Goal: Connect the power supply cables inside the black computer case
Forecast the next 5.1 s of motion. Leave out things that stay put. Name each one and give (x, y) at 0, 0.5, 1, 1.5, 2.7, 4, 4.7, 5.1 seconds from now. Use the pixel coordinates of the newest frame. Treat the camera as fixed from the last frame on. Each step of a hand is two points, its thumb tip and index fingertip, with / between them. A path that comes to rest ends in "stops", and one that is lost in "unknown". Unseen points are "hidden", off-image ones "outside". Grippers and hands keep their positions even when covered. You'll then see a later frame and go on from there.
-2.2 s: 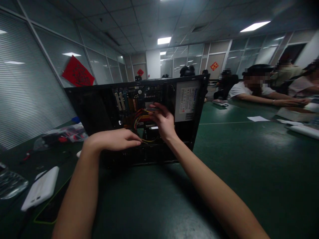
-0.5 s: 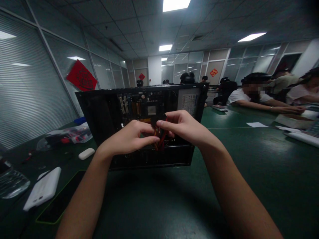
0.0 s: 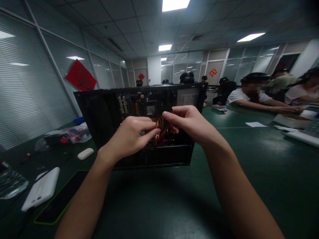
multicolored power cable bundle: (162, 129) (161, 128) (161, 131) (161, 134) (162, 127) (158, 128) (153, 136) (153, 135)
left hand: (160, 131)/(157, 138) (157, 129)/(154, 132) (152, 134)/(151, 138) (151, 136)/(153, 139) (159, 121)/(156, 123) (153, 120)/(153, 116) (148, 126)/(150, 125) (151, 130)/(151, 131)
right hand: (160, 114)/(170, 127) (161, 112)/(167, 124) (162, 119)/(168, 128) (160, 128)/(161, 126) (171, 114)/(163, 103) (164, 119)/(158, 112) (159, 133)/(155, 133) (160, 127)/(157, 127)

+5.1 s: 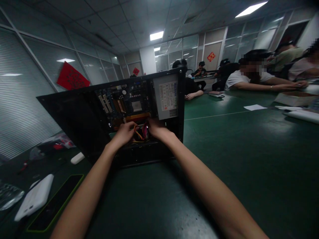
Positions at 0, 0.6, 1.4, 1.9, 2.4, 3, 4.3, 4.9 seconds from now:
multicolored power cable bundle: (142, 133) (139, 134) (139, 133) (139, 133) (139, 135) (137, 134) (135, 130) (135, 131)
left hand: (139, 128)/(140, 128) (133, 126)/(134, 124) (134, 129)/(136, 127) (135, 129)/(137, 126) (135, 126)/(136, 128) (135, 127)/(136, 132) (131, 123)/(130, 130) (131, 123)/(131, 129)
right hand: (148, 124)/(146, 123) (152, 126)/(151, 127) (149, 129)/(147, 128) (148, 130)/(145, 128) (144, 128)/(143, 127) (140, 127)/(138, 121) (142, 126)/(139, 127) (142, 129)/(146, 132)

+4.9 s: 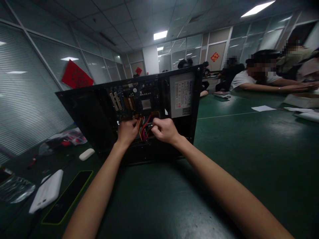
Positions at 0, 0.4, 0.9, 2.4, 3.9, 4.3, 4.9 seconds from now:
left hand: (141, 120)/(139, 126) (139, 119)/(138, 126) (140, 120)/(138, 126) (142, 121)/(140, 128) (130, 126)/(130, 129) (132, 126)/(132, 129) (140, 119)/(141, 125)
right hand: (153, 126)/(157, 129) (154, 126)/(154, 131) (154, 127)/(156, 131) (157, 130)/(156, 134) (145, 119)/(145, 123) (144, 120)/(145, 125) (147, 112)/(144, 126)

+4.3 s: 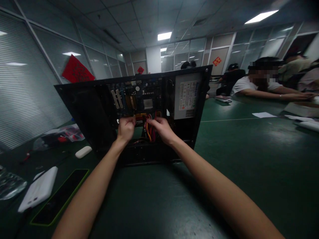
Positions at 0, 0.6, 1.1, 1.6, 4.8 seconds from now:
left hand: (133, 126)/(132, 128) (141, 119)/(142, 126) (145, 118)/(144, 126) (145, 118)/(146, 122) (143, 110)/(142, 113)
right hand: (146, 120)/(146, 125) (150, 113)/(145, 126) stops

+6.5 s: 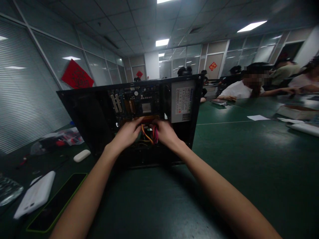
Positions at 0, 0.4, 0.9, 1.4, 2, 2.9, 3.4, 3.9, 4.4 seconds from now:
multicolored power cable bundle: (150, 133) (146, 131) (143, 132) (143, 135) (142, 137) (146, 137) stops
left hand: (144, 127)/(147, 118) (135, 118)/(137, 111) (125, 119)/(123, 117) (133, 119)/(133, 116) (134, 116)/(134, 113) (140, 125)/(140, 124) (142, 130)/(143, 128) stops
right hand: (151, 126)/(150, 127) (152, 125)/(153, 124) (152, 126)/(150, 123) (149, 134)/(147, 132) (145, 142)/(142, 144) (151, 136)/(148, 136) (154, 135)/(150, 135) (153, 138)/(149, 137) (153, 139)/(150, 138)

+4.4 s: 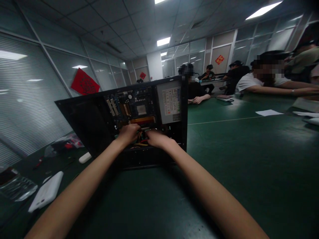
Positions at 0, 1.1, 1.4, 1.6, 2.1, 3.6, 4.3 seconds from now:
left hand: (139, 132)/(140, 131) (140, 132)/(141, 131) (139, 130)/(140, 130) (146, 140)/(144, 144) (142, 140)/(139, 144) (144, 137)/(141, 140) (144, 137)/(142, 140)
right hand: (149, 140)/(147, 140) (148, 141)/(146, 141) (149, 138)/(147, 134) (149, 137)/(149, 132) (149, 132)/(149, 130) (149, 130)/(151, 131) (149, 131)/(152, 132)

